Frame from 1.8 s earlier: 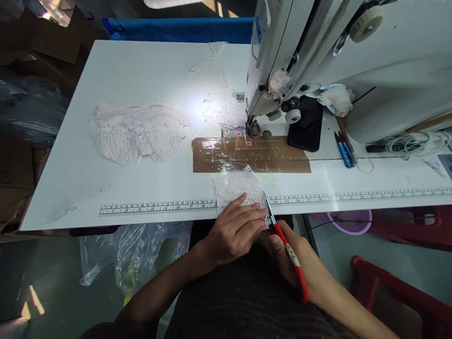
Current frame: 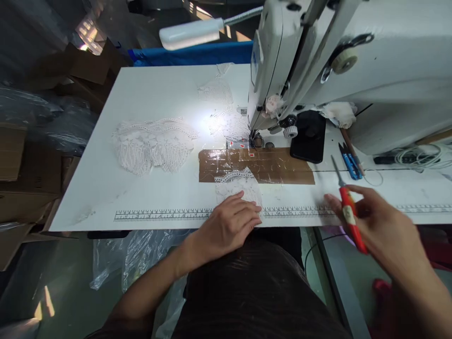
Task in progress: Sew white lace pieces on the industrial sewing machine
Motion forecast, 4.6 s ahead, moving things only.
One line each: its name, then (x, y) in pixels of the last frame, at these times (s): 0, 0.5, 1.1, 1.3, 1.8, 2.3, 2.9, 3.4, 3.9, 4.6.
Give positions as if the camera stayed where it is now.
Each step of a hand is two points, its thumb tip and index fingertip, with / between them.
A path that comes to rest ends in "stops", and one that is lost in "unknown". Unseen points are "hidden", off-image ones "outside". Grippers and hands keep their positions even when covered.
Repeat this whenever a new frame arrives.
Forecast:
scissors with red and yellow handles: (347, 202) (354, 161) stops
white lace piece: (238, 190) (237, 175) (230, 165) (231, 164) (236, 167) (234, 173) stops
left hand: (260, 222)/(261, 222) (245, 184)/(248, 174) (229, 132)/(231, 131) (235, 122)/(241, 126) (244, 168)/(237, 168) (243, 156)/(238, 155) (245, 160)/(244, 140) (247, 167)/(245, 139) (244, 154)/(242, 141) (245, 154)/(242, 140)
right hand: (328, 203)/(338, 196) (287, 166)/(277, 158) (258, 165)/(246, 160) (259, 164)/(246, 159) (256, 157)/(245, 149) (245, 155)/(241, 149) (245, 152)/(245, 140) stops

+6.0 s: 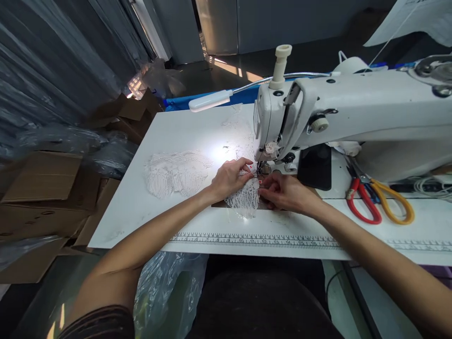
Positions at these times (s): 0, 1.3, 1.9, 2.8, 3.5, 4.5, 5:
left hand: (252, 175)/(252, 166) (253, 192)/(256, 179) (256, 186)/(258, 174) (256, 190)/(260, 175) (255, 190)/(261, 174) (255, 190)/(260, 173) (257, 187)/(259, 171)
right hand: (258, 192)/(261, 190) (270, 194)/(257, 190) (267, 195)/(257, 186) (267, 195)/(256, 186) (267, 195)/(256, 185) (269, 191)/(258, 184) (268, 189)/(259, 180)

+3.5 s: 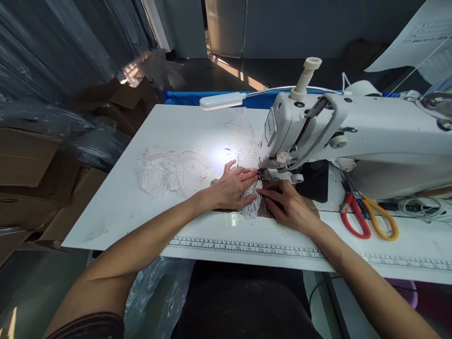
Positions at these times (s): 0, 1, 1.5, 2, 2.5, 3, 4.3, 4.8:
white lace piece: (249, 196) (249, 195) (252, 194) (254, 191) (255, 186) (252, 180) (252, 172) (247, 175)
left hand: (256, 197)/(262, 181) (255, 196)/(261, 179) (257, 194)/(260, 177) (259, 192)/(260, 186) (258, 186)/(261, 179) (256, 180)/(255, 172) (254, 189)/(253, 193) (257, 229)/(259, 229)
right hand: (267, 203)/(257, 191) (269, 198)/(258, 191) (268, 197)/(259, 187) (270, 200)/(259, 190) (270, 194)/(260, 184) (282, 190)/(273, 181) (265, 197)/(262, 196) (270, 204)/(257, 195)

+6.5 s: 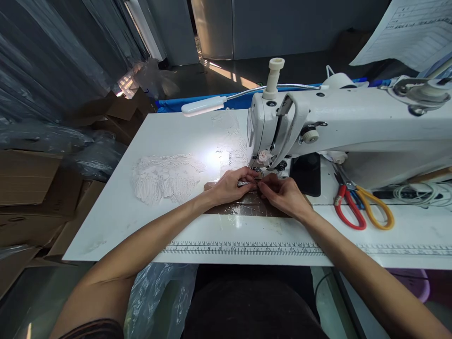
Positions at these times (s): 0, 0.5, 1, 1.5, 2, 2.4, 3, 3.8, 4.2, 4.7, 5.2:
left hand: (255, 188)/(259, 179) (254, 186)/(256, 187) (253, 185)/(255, 178) (251, 188)/(255, 180) (251, 188)/(255, 179) (251, 189)/(255, 180) (253, 190)/(255, 192) (254, 188)/(253, 190) (256, 190)/(255, 189) (251, 188)/(253, 191) (253, 189)/(252, 193)

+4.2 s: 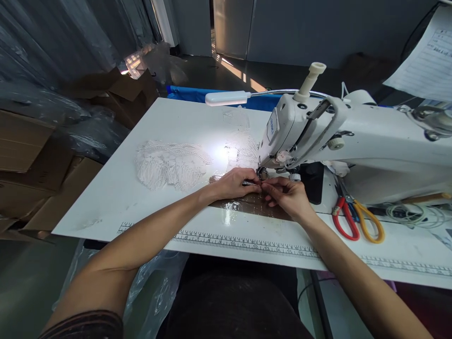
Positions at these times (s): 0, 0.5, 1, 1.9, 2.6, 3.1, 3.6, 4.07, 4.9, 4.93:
white lace piece: (247, 164) (248, 163) (248, 164) (248, 164) (248, 166) (251, 172) (249, 172) (251, 172) (249, 167) (249, 167)
left hand: (261, 190)/(260, 189) (257, 187)/(258, 190) (258, 188)/(256, 192) (257, 187)/(258, 191) (257, 194)/(267, 186) (254, 185)/(252, 187) (253, 189)/(256, 188) (252, 192)/(254, 194) (259, 191)/(254, 192) (259, 190)/(255, 192)
right hand: (262, 185)/(262, 186) (260, 186)/(262, 188) (272, 189)/(270, 189) (265, 191)/(262, 192) (277, 207)/(281, 213) (261, 199)/(259, 194) (262, 258)/(264, 264) (258, 201)/(258, 199) (263, 187)/(265, 190) (262, 188)/(266, 191)

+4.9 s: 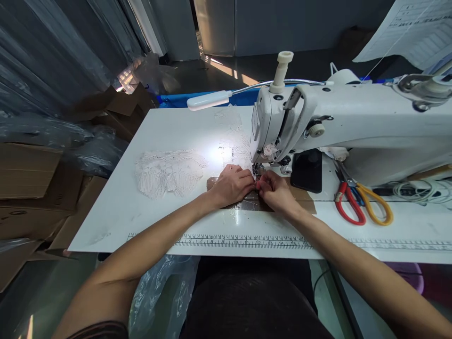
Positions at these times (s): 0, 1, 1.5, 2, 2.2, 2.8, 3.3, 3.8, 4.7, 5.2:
left hand: (256, 186)/(253, 188) (250, 189)/(248, 191) (252, 191)/(249, 188) (251, 182)/(247, 185) (250, 176)/(247, 180) (253, 187)/(251, 186) (250, 193)/(251, 191) (249, 185)/(248, 188) (247, 197)/(252, 195) (248, 198)/(252, 194)
right hand: (259, 183)/(262, 186) (269, 196)/(260, 189) (267, 199)/(256, 192) (263, 194)/(258, 187) (256, 186)/(255, 187) (264, 188)/(256, 179) (267, 194)/(253, 187) (267, 197)/(253, 193) (268, 194)/(253, 191) (267, 193)/(253, 190)

